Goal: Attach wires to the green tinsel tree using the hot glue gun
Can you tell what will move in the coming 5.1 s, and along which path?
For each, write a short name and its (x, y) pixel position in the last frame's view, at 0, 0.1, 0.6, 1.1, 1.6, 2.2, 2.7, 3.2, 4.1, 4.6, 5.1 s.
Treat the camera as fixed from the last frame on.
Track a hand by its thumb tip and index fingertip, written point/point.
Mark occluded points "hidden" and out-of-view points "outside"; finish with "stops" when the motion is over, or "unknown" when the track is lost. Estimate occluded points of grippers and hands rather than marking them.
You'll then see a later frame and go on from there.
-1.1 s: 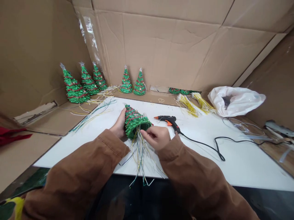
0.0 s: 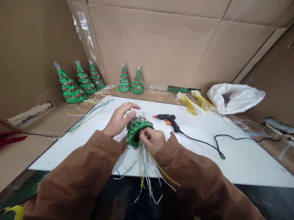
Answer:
green tinsel tree with dangling wires: (138, 130) (138, 130) (138, 131) (138, 132) (138, 132) (138, 132) (139, 133) (139, 133) (137, 130) (134, 126) (133, 124)
left hand: (137, 112)/(140, 111) (144, 127)/(146, 118) (144, 128)/(144, 125) (145, 128)/(143, 126) (145, 128)/(144, 128) (144, 128)/(142, 126) (146, 129)/(139, 127) (146, 128)/(141, 126) (133, 115)/(125, 108) (125, 106)/(128, 104) (126, 103)/(128, 101)
right hand: (141, 131)/(142, 139) (141, 132)/(143, 139) (142, 133)/(145, 141) (142, 134)/(146, 142) (143, 135)/(147, 142) (142, 136)/(146, 142) (142, 136)/(146, 142) (142, 137)/(147, 143) (141, 137)/(145, 144) (137, 139)/(142, 143) (141, 143)/(150, 151)

